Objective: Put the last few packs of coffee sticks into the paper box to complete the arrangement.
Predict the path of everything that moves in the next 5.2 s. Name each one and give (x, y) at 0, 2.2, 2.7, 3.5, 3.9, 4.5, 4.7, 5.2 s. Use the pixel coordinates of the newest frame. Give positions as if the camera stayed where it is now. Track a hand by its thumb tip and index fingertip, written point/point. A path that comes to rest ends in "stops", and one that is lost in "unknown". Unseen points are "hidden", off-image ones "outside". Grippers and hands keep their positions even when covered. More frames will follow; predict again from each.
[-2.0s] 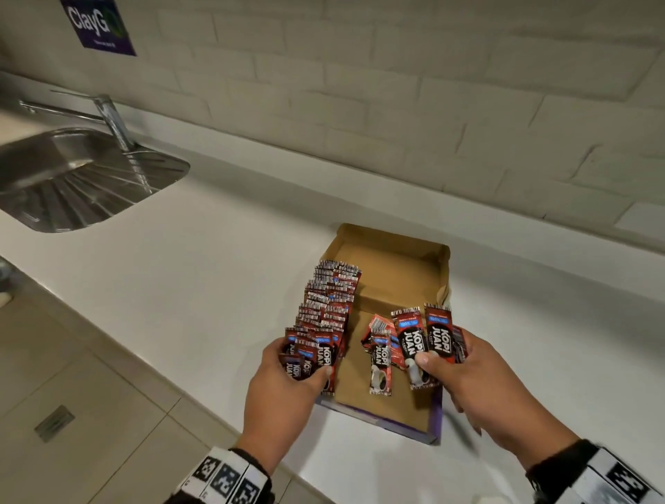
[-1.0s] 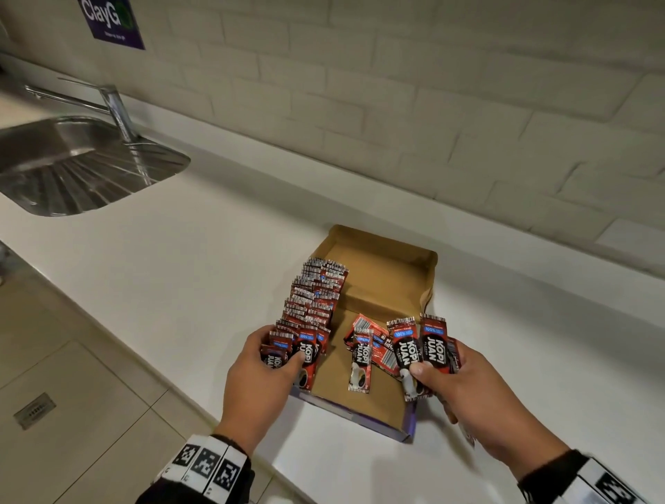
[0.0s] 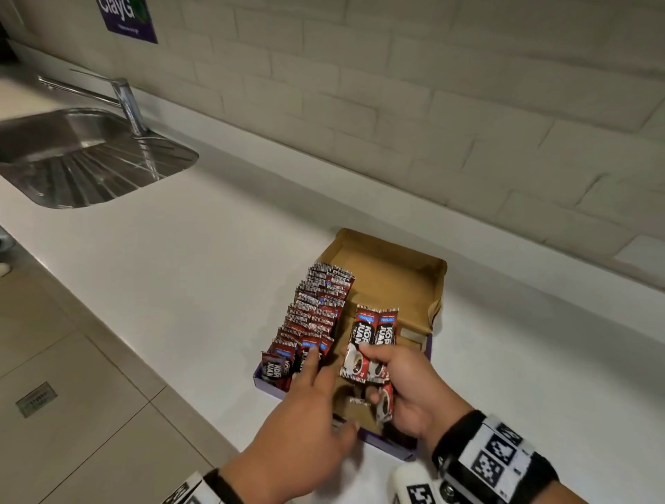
bunch of red coffee sticks: (374, 348) (374, 343) (391, 329) (374, 312) (374, 312) (403, 313) (402, 321) (426, 349)
Kopi Juan coffee stick: (359, 343) (359, 336) (378, 321) (362, 304) (361, 304) (365, 305) (356, 295) (341, 325)
right hand: (355, 349)/(347, 350) (355, 339)/(338, 343) (374, 326)/(359, 323) (358, 308)/(348, 309) (358, 307)/(348, 306) (371, 310)/(365, 311) (364, 314)/(369, 312) (397, 347)/(391, 342)

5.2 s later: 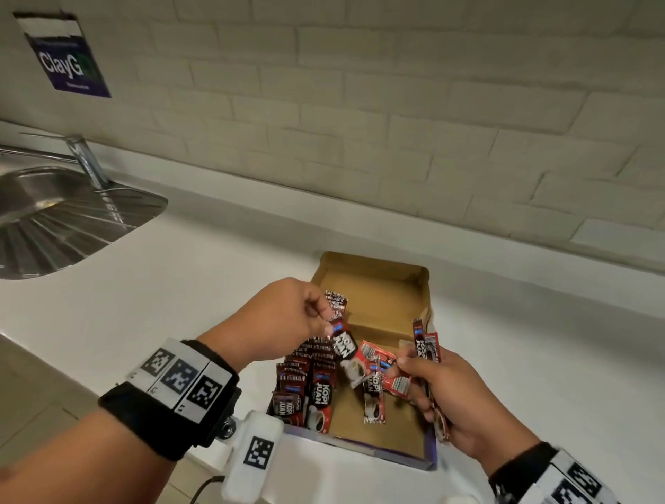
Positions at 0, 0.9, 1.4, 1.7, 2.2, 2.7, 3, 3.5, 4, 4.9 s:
bunch of red coffee sticks: (428, 358) (425, 387) (407, 378) (414, 372) (376, 383) (351, 387) (366, 372) (385, 353) (383, 361) (349, 386)
Kopi Juan coffee stick: hidden (407, 380) (376, 374) (369, 363) (320, 404) (317, 404) (319, 404) (319, 404) (319, 404) hidden
Kopi Juan coffee stick: hidden hidden hidden hidden hidden hidden hidden (365, 360) (330, 346) (317, 407)
left hand: (334, 327)/(330, 322) (301, 326)/(307, 329) (348, 351)/(345, 348) (360, 332)/(348, 341) (329, 383)/(322, 380) (323, 368)/(323, 366) (327, 352)/(327, 345) (355, 340)/(345, 345) (309, 316)/(303, 330) (319, 384)/(319, 368)
right hand: (401, 362)/(394, 358) (407, 394)/(395, 371) (378, 386)/(371, 372) (381, 377)/(376, 373) (354, 398)/(360, 397) (331, 401)/(335, 409) (355, 395)/(346, 389) (359, 361)/(348, 348) (361, 379)/(359, 378) (322, 420)/(338, 408)

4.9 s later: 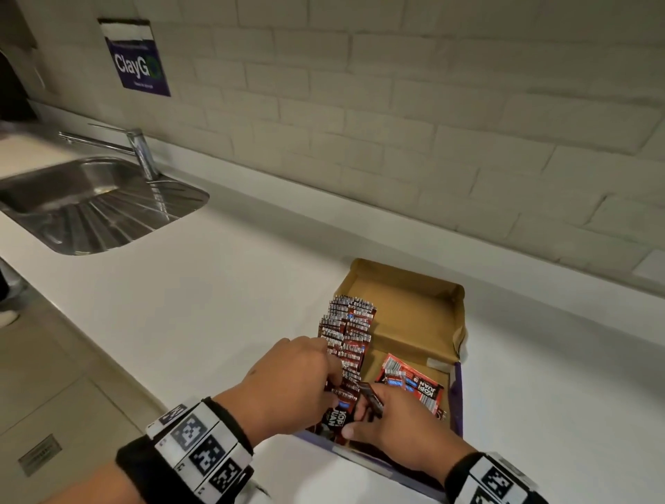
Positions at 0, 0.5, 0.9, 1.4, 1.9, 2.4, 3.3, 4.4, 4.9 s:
bunch of red coffee sticks: (372, 399) (373, 398) (374, 398) (374, 399) (374, 397) (369, 392) (406, 379) (424, 372) (414, 360)
left hand: (342, 392)/(342, 376) (344, 382)/(345, 372) (297, 402)/(309, 367) (309, 398)/(327, 369) (303, 395)/(331, 367) (311, 400)/(323, 342) (358, 389)/(339, 330) (346, 326)/(330, 288) (345, 337)/(343, 293)
right hand: (341, 430)/(358, 421) (342, 422)/(359, 420) (341, 420)/(360, 421) (343, 417)/(363, 423) (342, 417)/(363, 420) (339, 418)/(356, 415) (379, 400)/(390, 400) (392, 388)/(404, 392) (384, 372)/(394, 378)

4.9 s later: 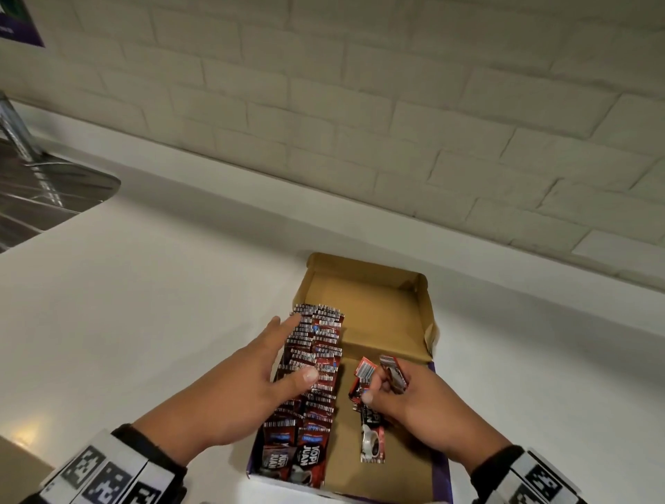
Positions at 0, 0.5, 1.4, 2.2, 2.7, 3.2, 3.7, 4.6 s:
bunch of red coffee sticks: (394, 374) (391, 378) (381, 371) (367, 371) (374, 363) (424, 372) (444, 364) hidden
Kopi Juan coffee stick: hidden hidden hidden hidden hidden (404, 381) (368, 342) (341, 334)
few orange-red coffee sticks: (366, 376) (366, 376) (366, 376) (366, 376) (366, 376) (366, 376) (366, 376) (376, 385)
left hand: (319, 371)/(308, 309) (323, 401)/(315, 343) (340, 399)/(328, 343) (346, 392)/(325, 347) (348, 390)/(331, 333) (397, 349)/(390, 326) (360, 317)/(351, 312) (335, 303)/(327, 307)
right hand: (362, 393)/(373, 397) (360, 395)/(370, 401) (359, 396)/(348, 372) (357, 397)/(328, 358) (362, 394)/(344, 353) (395, 370)/(382, 359) (425, 375)/(429, 368) (379, 401)/(389, 385)

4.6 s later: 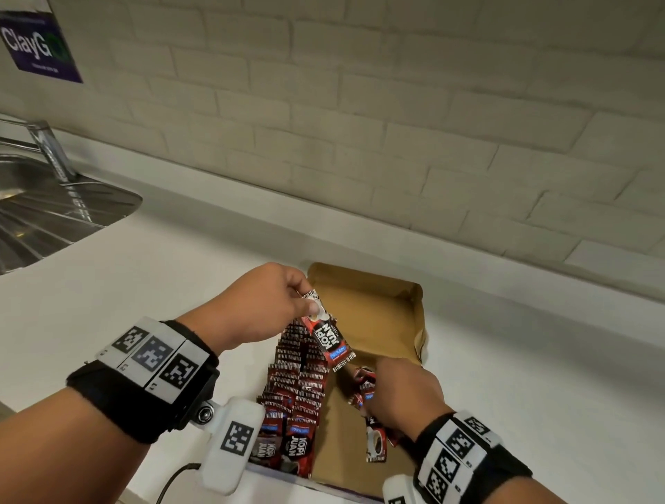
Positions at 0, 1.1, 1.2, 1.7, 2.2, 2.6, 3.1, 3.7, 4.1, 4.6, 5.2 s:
bunch of red coffee sticks: hidden (444, 379) (428, 371) (417, 332) (429, 325) (421, 319) (424, 328) (445, 375) (446, 374) (427, 361) (432, 378)
Kopi Juan coffee stick: (326, 333) (368, 361) (373, 354) (363, 372) (392, 341) (385, 353) (365, 338) (344, 343) (345, 343) (344, 348) (344, 348)
Kopi Juan coffee stick: hidden hidden hidden hidden hidden hidden hidden (438, 376) (439, 375) (400, 353) (364, 334)
Kopi Juan coffee stick: hidden hidden hidden hidden hidden hidden hidden hidden hidden (423, 366) (431, 386)
left hand: (321, 304)/(314, 307) (355, 333)/(340, 327) (358, 332)/(342, 326) (394, 342)/(385, 338) (377, 314)/(369, 317) (372, 309)/(372, 313) (366, 309)/(364, 303) (349, 326)/(346, 319) (348, 323)/(347, 315) (405, 331)/(384, 327) (356, 309)/(352, 305)
right hand: (368, 401)/(379, 386) (415, 360)/(417, 386) (394, 368)/(394, 386) (381, 342)/(393, 346) (391, 328)/(390, 330) (384, 320)/(386, 328) (395, 330)/(392, 322) (433, 397)/(415, 371) (433, 398)/(412, 370) (394, 349)/(389, 337) (400, 369)/(401, 359)

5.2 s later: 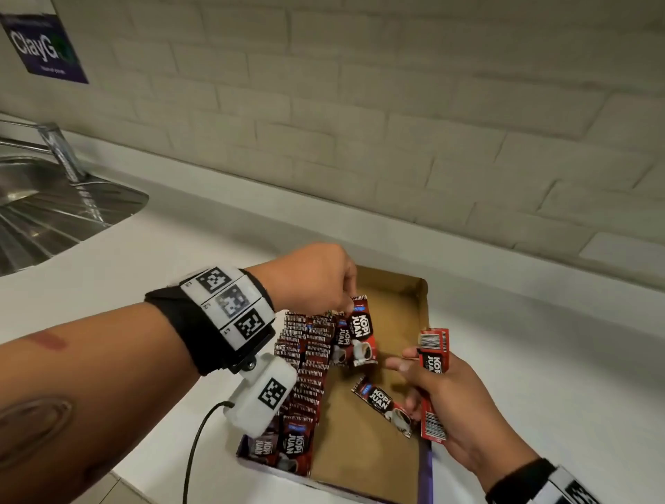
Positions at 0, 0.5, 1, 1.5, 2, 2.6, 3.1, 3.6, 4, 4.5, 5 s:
bunch of red coffee sticks: (433, 376) (445, 385) (444, 384) (433, 375) (428, 350) (432, 336) (450, 330) (429, 331) (424, 324) (433, 349) (437, 358)
Kopi Juan coffee stick: (361, 330) (344, 345) (344, 342) (342, 347) (342, 347) (342, 347) (342, 347) (342, 347) (342, 347) hidden hidden
Kopi Juan coffee stick: (432, 385) (443, 394) (442, 392) (422, 388) (392, 342) (393, 344) (387, 337) (376, 324) (386, 314) (350, 340) (344, 347)
left hand: (354, 305)/(350, 301) (346, 327)/(335, 322) (345, 324)/(336, 318) (354, 305)/(349, 302) (393, 307)/(387, 307) (390, 297)/(387, 284) (359, 335)/(351, 329) (378, 322)/(375, 314) (378, 295)/(374, 293) (355, 318)/(352, 319) (346, 334)/(340, 331)
right hand: (400, 367)/(401, 356) (416, 382)/(414, 367) (418, 387)/(412, 368) (414, 382)/(399, 352) (409, 345)/(400, 347) (402, 352)/(403, 343) (414, 336)/(412, 338) (389, 338)/(391, 329) (390, 323)/(389, 326) (404, 351)/(403, 346) (407, 367)/(408, 359)

